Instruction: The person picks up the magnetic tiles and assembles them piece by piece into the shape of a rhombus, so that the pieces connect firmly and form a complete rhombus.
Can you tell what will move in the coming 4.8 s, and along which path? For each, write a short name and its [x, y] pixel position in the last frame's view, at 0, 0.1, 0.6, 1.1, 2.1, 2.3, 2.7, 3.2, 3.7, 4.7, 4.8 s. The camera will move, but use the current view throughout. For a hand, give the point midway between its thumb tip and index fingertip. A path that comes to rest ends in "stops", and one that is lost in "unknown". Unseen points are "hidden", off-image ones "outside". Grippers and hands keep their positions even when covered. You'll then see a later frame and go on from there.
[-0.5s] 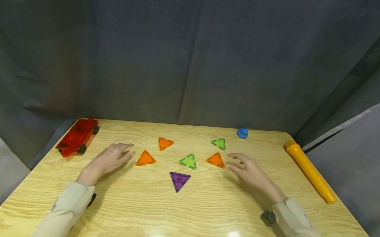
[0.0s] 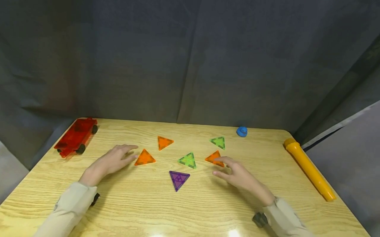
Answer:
orange triangular magnetic tile: [145, 159] [145, 159] [145, 159] [145, 159] [147, 160] [147, 160] [150, 165] [153, 174] stops
left hand: [145, 150] [146, 151] [149, 152] [149, 156] unknown
right hand: [218, 165] [216, 166] [207, 167] [196, 175] [193, 185] [193, 185] [194, 185] [194, 182] [189, 177] [185, 179] [185, 179]

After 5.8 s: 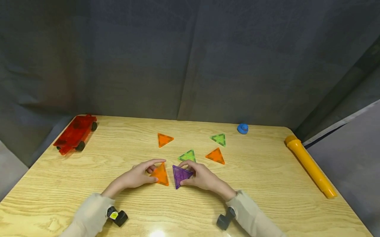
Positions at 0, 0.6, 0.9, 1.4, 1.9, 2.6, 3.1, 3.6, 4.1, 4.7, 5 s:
purple triangular magnetic tile: [180, 175] [178, 174] [175, 174] [174, 174] [172, 174] [171, 177] stops
right hand: [185, 173] [182, 172] [180, 172] [180, 172] [180, 172] [179, 175] [179, 176] [179, 175] [176, 156] [170, 148] [170, 147]

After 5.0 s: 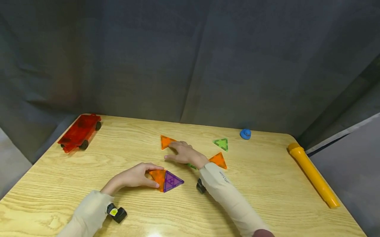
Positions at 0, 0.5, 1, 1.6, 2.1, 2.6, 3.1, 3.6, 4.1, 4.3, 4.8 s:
orange triangular magnetic tile: [166, 142] [166, 145] [168, 151] [169, 154] [169, 153] [168, 153] [170, 153] [172, 153] [177, 165] [177, 167] [176, 168]
right hand: [173, 149] [174, 152] [177, 157] [176, 153] [173, 152] [173, 152] [174, 154] [180, 149] [182, 159] [183, 161] [183, 163]

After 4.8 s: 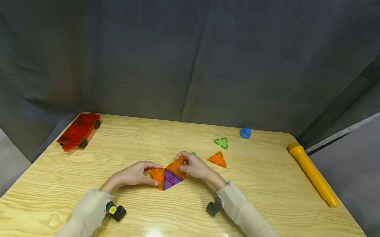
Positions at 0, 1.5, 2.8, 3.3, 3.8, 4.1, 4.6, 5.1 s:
orange triangular magnetic tile: [158, 176] [161, 171] [163, 171] [160, 169] [158, 167] [155, 164] [148, 158] [147, 156]
purple triangular magnetic tile: [170, 179] [168, 174] [170, 174] [167, 171] [166, 170] [163, 167] [157, 161] [155, 158]
orange triangular magnetic tile: [176, 167] [174, 167] [172, 165] [169, 163] [167, 162] [164, 159] [157, 153] [155, 150]
green triangular magnetic tile: [194, 153] [194, 153] [194, 153] [194, 153] [194, 153] [194, 153] [190, 161] [191, 160]
left hand: [167, 173] [172, 166] [173, 167] [172, 166] [170, 165] [167, 162] [160, 156] [159, 152]
right hand: [182, 162] [177, 166] [178, 165] [177, 164] [181, 162] [187, 160] [193, 164] [195, 167]

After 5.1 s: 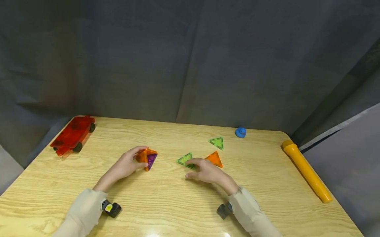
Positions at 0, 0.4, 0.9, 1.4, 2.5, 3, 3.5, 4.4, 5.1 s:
green triangular magnetic tile: [186, 161] [184, 164] [178, 172] [178, 173] [179, 174] stops
orange triangular magnetic tile: [214, 159] [214, 159] [214, 159] [214, 159] [212, 158] [212, 159] [210, 166] stops
left hand: [155, 154] [155, 153] [163, 154] [174, 159] [181, 175] unknown
right hand: [191, 168] [189, 173] [185, 181] [197, 167] [216, 164] [215, 167] [216, 164] [214, 160] [210, 161]

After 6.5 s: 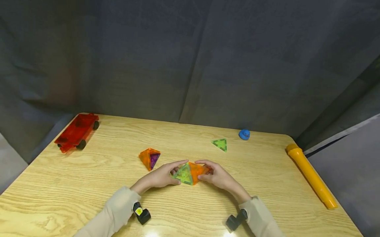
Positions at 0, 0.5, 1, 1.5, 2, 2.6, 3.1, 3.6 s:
green triangular magnetic tile: [221, 144] [221, 144] [221, 144] [221, 144] [221, 144] [219, 146] [217, 155] [218, 157]
right hand: [202, 169] [202, 170] [201, 173] [201, 172] [221, 149] [223, 153] [227, 161] [226, 153]

